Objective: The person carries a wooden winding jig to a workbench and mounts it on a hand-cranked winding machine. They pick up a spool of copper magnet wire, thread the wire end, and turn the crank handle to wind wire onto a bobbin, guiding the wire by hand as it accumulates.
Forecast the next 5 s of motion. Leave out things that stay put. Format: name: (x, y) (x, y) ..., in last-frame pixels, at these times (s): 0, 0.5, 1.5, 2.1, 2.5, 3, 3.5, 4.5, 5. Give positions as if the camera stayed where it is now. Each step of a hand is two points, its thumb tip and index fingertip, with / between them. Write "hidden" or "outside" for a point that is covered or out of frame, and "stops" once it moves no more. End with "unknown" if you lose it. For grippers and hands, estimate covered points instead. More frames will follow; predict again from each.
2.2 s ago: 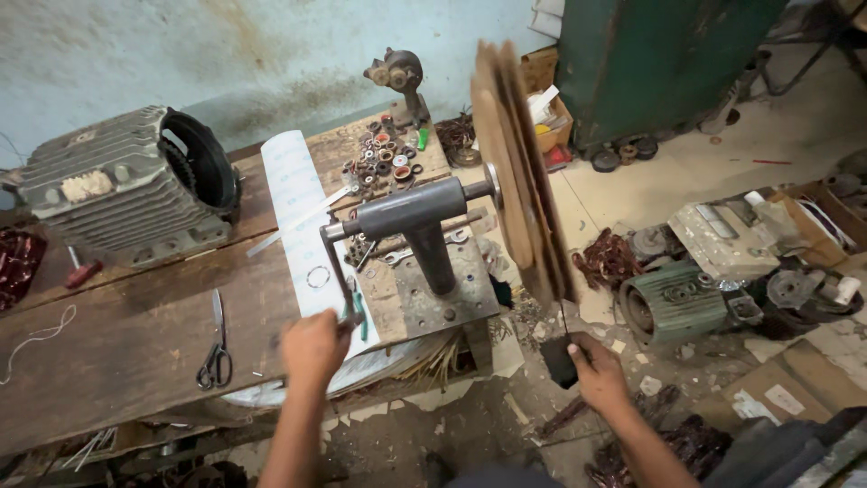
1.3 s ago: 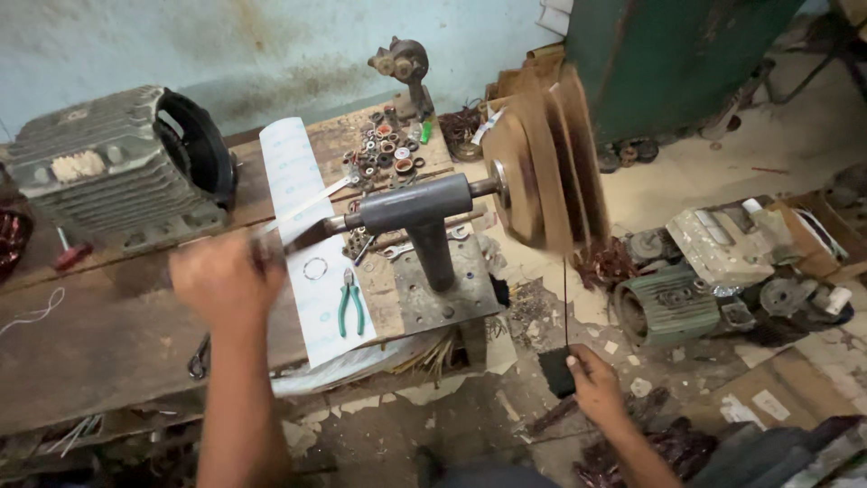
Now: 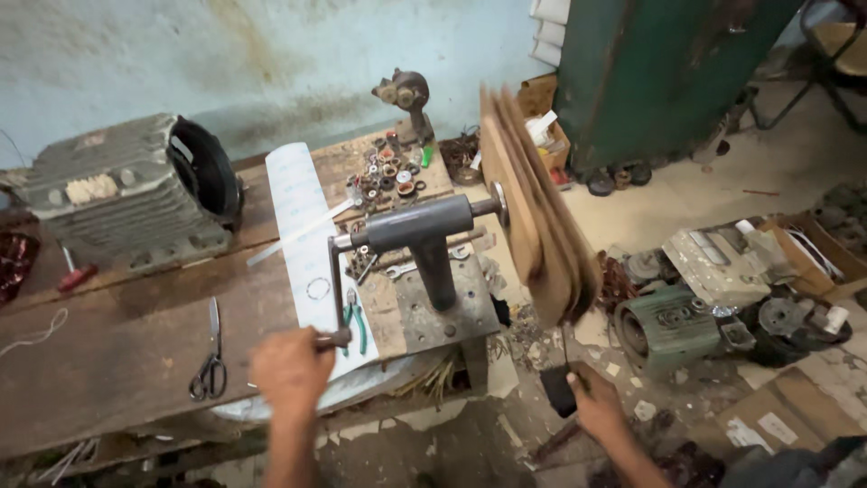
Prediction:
wooden winding jig: (538, 206) (533, 170) (542, 200) (536, 210) (530, 206) (527, 175) (536, 212) (531, 191) (540, 175)
metal crank handle: (339, 305) (336, 258) (307, 270) (335, 303) (332, 222) (304, 202) (333, 299) (328, 196) (302, 236)
copper magnet wire: (565, 344) (557, 308) (562, 319) (563, 346) (560, 335) (559, 323) (562, 344) (565, 332) (563, 309)
left hand: (325, 334)/(313, 336) (346, 272)/(333, 246) (283, 280)/(268, 289) (320, 332)/(307, 338) (331, 231)/(309, 194) (272, 192)/(255, 190) (313, 332)/(302, 335) (303, 177)/(291, 165) (267, 232)/(253, 246)

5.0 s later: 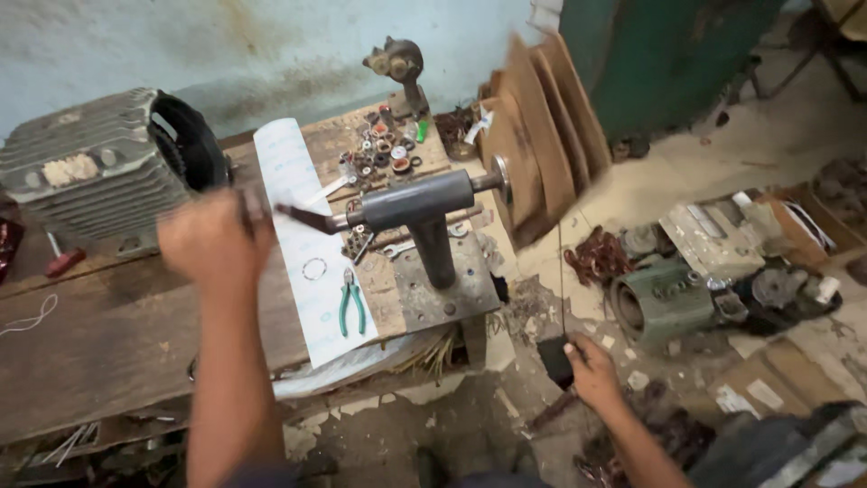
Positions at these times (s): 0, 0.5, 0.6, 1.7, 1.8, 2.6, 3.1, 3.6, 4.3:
wooden winding jig: (542, 146) (532, 173) (544, 167) (537, 148) (526, 159) (530, 172) (541, 182) (536, 141) (528, 147)
metal crank handle: (295, 214) (337, 285) (302, 244) (326, 233) (343, 251) (340, 280) (332, 205) (297, 190) (346, 245)
copper magnet wire: (562, 285) (563, 317) (563, 295) (560, 277) (560, 302) (560, 317) (563, 306) (563, 291) (560, 284)
left hand: (258, 210)/(244, 226) (328, 318)/(313, 321) (266, 245)/(252, 264) (346, 254)/(325, 219) (352, 296)/(333, 285) (336, 319)/(317, 322) (328, 217)/(308, 178) (252, 177)/(233, 177) (358, 287)/(332, 257)

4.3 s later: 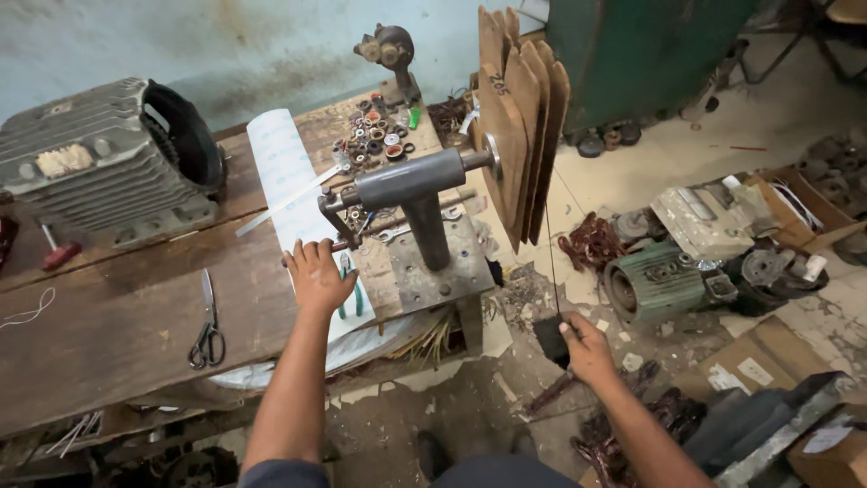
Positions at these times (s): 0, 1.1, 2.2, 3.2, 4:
wooden winding jig: (519, 129) (526, 132) (531, 121) (525, 159) (524, 126)
metal crank handle: (341, 230) (327, 220) (293, 201) (324, 185) (336, 223)
copper magnet wire: (553, 264) (558, 269) (559, 268) (557, 292) (554, 261)
left hand: (354, 272)/(328, 242) (346, 250)/(323, 211) (257, 205)/(242, 221) (315, 189)/(295, 158) (346, 256)/(322, 234)

